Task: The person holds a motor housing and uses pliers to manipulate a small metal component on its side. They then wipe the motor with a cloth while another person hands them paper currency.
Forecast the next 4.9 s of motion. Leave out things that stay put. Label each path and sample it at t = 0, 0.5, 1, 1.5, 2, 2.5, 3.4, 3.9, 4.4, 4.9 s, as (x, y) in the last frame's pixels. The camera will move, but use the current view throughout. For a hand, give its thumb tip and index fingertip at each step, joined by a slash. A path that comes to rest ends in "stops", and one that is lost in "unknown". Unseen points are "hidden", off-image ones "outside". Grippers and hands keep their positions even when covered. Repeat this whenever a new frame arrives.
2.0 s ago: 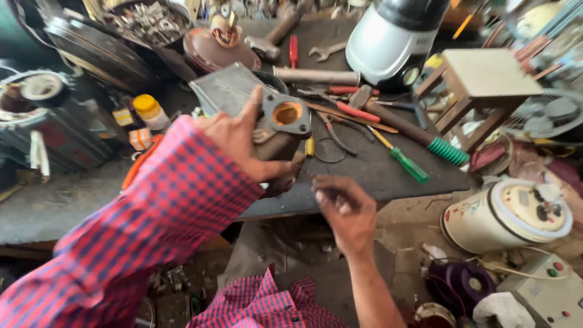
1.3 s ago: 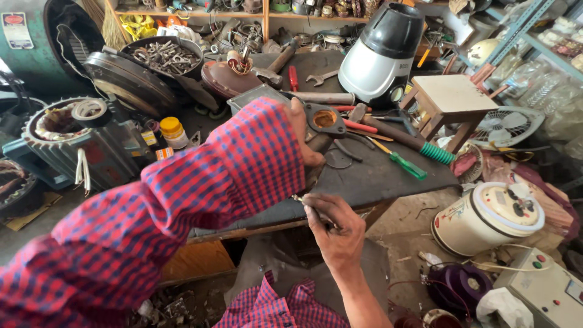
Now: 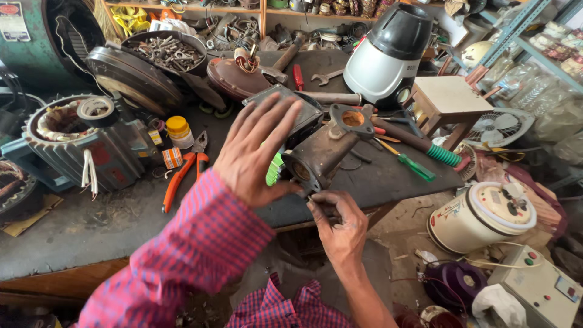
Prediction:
green and grey pump motor: (305, 144) (306, 138) (305, 136) (305, 135) (306, 136) (305, 136) (303, 137) (303, 137) (299, 136) (290, 155)
left hand: (293, 195)/(294, 102) (299, 192)/(338, 119) (314, 172)/(333, 112) (309, 161)/(331, 110) (305, 162)/(329, 108) (301, 165)/(328, 105) (306, 168)/(330, 101) (310, 178)/(322, 110) (294, 175)/(311, 113) (279, 189)/(256, 124)
right hand: (309, 203)/(317, 197) (314, 202)/(320, 197) (319, 200)/(324, 195) (316, 198)/(325, 196) (314, 200)/(324, 198) (311, 201)/(321, 198) (313, 203)/(322, 200) (315, 208)/(325, 205) (312, 205)/(313, 220) (345, 174)/(347, 170)

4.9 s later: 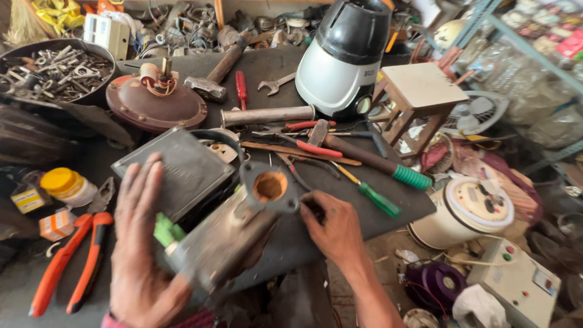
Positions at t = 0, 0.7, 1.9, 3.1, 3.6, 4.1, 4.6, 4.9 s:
green and grey pump motor: (210, 210) (187, 230) (205, 195) (208, 200) (204, 190) (203, 196) stops
left hand: (198, 257)/(152, 178) (110, 216)/(98, 171) (203, 226)/(158, 157) (214, 275)/(187, 167) (232, 248)/(208, 161) (230, 250)/(179, 154) (234, 245)/(149, 179) (235, 247)/(160, 178)
right hand: (300, 205)/(303, 198) (246, 144)/(230, 138) (242, 150)/(243, 142) (284, 227)/(289, 218) (273, 229)/(278, 216) (269, 220)/(278, 228) (269, 214)/(270, 231) (271, 221)/(275, 224)

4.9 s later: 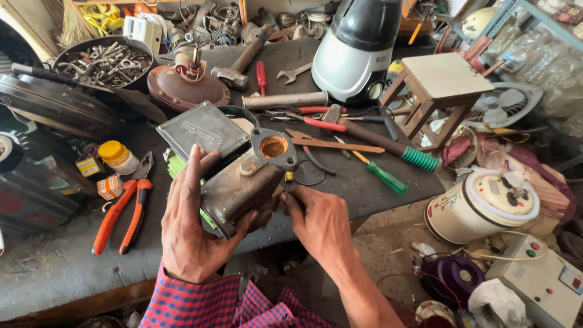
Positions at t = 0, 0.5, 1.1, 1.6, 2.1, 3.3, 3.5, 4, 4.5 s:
green and grey pump motor: (226, 166) (227, 165) (228, 165) (227, 165) (226, 177) (224, 194) stops
white plastic fan disc: (241, 125) (241, 125) (241, 125) (241, 125) (241, 125) (241, 125) (241, 125) (231, 125) (232, 111)
left hand: (252, 212)/(192, 146) (254, 211)/(198, 144) (256, 210)/(204, 144) (255, 213)/(202, 147) (249, 226)/(197, 164) (191, 261)/(192, 238) (194, 260)/(194, 238) (195, 265)/(195, 243) (198, 265)/(194, 242)
right hand: (285, 196)/(289, 200) (287, 192)/(289, 205) (288, 195)/(290, 204) (288, 201)/(293, 198) (287, 217)/(290, 211) (271, 152)/(275, 139) (259, 148)/(242, 129) (263, 147)/(261, 135) (263, 135)/(260, 125)

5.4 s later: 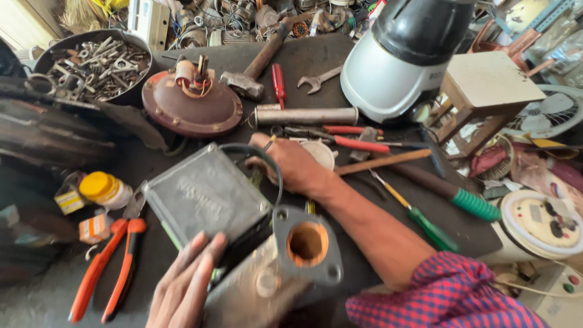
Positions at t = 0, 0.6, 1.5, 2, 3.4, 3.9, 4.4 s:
green and grey pump motor: (239, 237) (237, 219) (239, 210) (245, 192) (252, 216) stops
small metal bolt: hidden (321, 257) (287, 261) hidden hidden hidden hidden
left hand: (219, 279)/(205, 241) (277, 282)/(218, 217) (305, 263)/(271, 126) (308, 235)/(329, 121) (302, 278)/(294, 227) (297, 279)/(289, 219) (287, 291)/(236, 210)
right hand: (259, 169)/(254, 162) (326, 262)/(332, 252) (285, 271)/(300, 260) (280, 264)/(300, 253) (310, 247)/(306, 265) (310, 251)/(306, 265) (303, 268)/(304, 260)

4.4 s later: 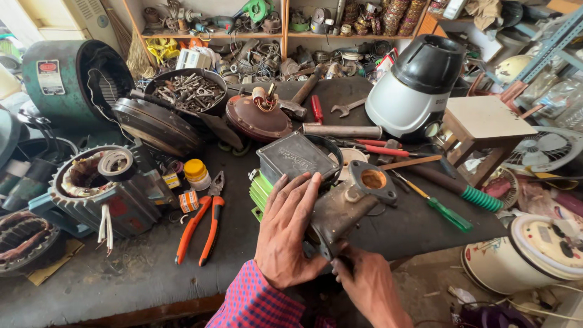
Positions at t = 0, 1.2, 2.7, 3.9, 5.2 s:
T-handle socket wrench: (410, 155) (410, 155) (419, 160) (478, 167) (414, 322)
left hand: (342, 243)/(316, 172) (291, 279)/(272, 243) (289, 276)/(314, 273) (288, 273)/(315, 267) (365, 280)/(371, 257)
right hand: (337, 260)/(337, 254) (329, 264)/(327, 266) (446, 159)/(449, 165) (531, 157)/(518, 160) outside

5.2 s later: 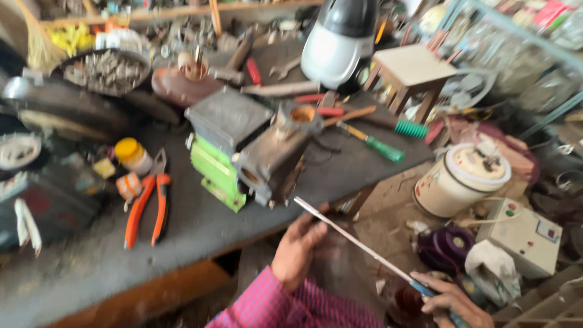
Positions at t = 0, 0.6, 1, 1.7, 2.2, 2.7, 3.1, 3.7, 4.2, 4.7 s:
T-handle socket wrench: (369, 251) (356, 151) (338, 142) (293, 137) (289, 133) (286, 125) (291, 134) (291, 134) (291, 134) hidden
red-handled pliers: (314, 105) (314, 105) (314, 105) (314, 105) (314, 105) (314, 105) (314, 105) (299, 111) (299, 104) (312, 55)
left hand: (323, 227)/(327, 207) (269, 252)/(277, 229) (231, 242)/(234, 222) unknown
right hand: (432, 302)/(430, 307) (386, 181)/(379, 181) (376, 177)/(368, 171) (347, 206)/(334, 189) (343, 205)/(327, 197) (351, 192)/(328, 170) (360, 168)/(339, 150) (317, 130)/(303, 107) (316, 120)/(303, 103) (317, 77)/(319, 64)

